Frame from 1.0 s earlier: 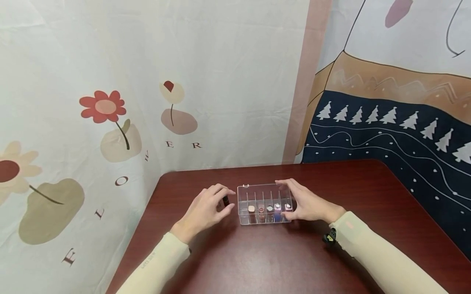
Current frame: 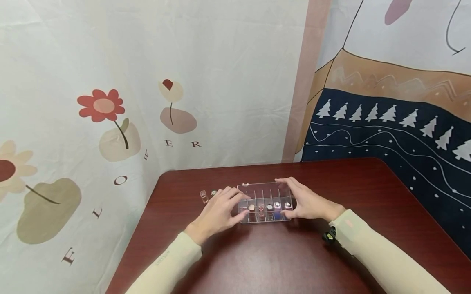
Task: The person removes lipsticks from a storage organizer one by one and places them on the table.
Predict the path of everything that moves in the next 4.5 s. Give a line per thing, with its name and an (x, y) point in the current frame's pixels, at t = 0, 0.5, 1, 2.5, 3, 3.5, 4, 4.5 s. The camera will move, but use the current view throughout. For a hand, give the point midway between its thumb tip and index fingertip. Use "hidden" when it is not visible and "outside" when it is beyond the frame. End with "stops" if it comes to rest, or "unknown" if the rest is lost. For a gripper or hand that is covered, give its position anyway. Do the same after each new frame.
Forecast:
brown lipstick with pale gold top: (252, 212) (252, 212) (251, 212) (251, 212) (252, 210) (252, 207) (250, 204) (245, 201)
left hand: (242, 206) (246, 208) (247, 209) (245, 210) (245, 208) (245, 204) (242, 199) (237, 197)

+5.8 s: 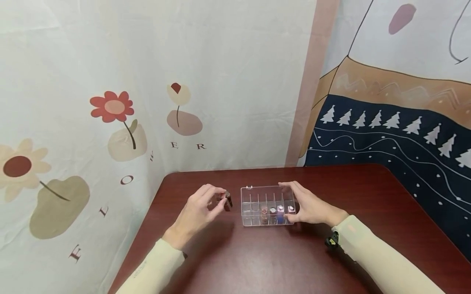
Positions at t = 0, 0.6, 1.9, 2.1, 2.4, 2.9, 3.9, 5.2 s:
brown lipstick with pale gold top: (226, 204) (220, 208) (202, 206) (202, 206) (201, 204) (200, 202) stops
left hand: (217, 198) (208, 201) (191, 203) (191, 201) (190, 199) (190, 198) (191, 195) (224, 199)

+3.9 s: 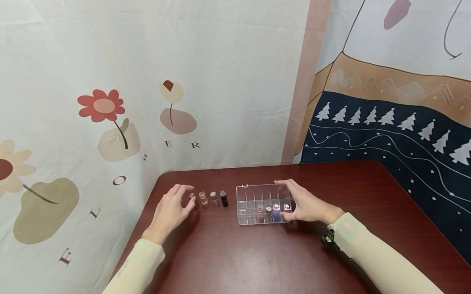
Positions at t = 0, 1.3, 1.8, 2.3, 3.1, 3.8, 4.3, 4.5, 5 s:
left hand: (186, 194) (219, 198) (236, 203) (251, 210) (257, 210) (255, 210) (255, 209) (255, 208) (253, 205)

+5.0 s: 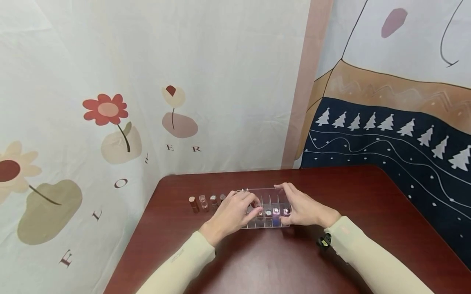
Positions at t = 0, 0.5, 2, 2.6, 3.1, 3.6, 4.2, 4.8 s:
clear rose-gold lipstick: (260, 213) (256, 209) (222, 199) (223, 208) (223, 212) stops
left hand: (253, 209) (249, 205) (214, 197) (216, 205) (216, 208) stops

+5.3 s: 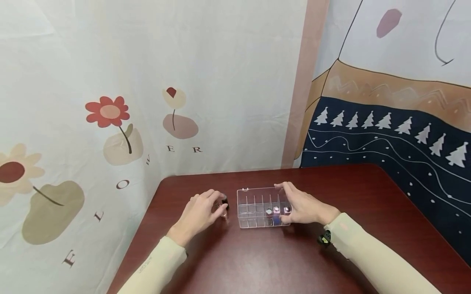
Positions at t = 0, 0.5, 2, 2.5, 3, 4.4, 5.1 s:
left hand: (218, 203) (236, 199) (261, 209) (262, 210) (264, 211) (262, 208) (259, 203)

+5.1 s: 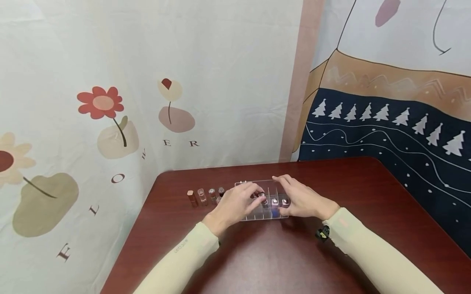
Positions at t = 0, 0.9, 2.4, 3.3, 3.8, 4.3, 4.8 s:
silver-topped lipstick: (263, 201) (252, 196) (224, 193) (209, 195) (211, 201) (213, 205) (213, 206)
left hand: (257, 196) (244, 192) (215, 188) (200, 190) (203, 197) (203, 201) (203, 202)

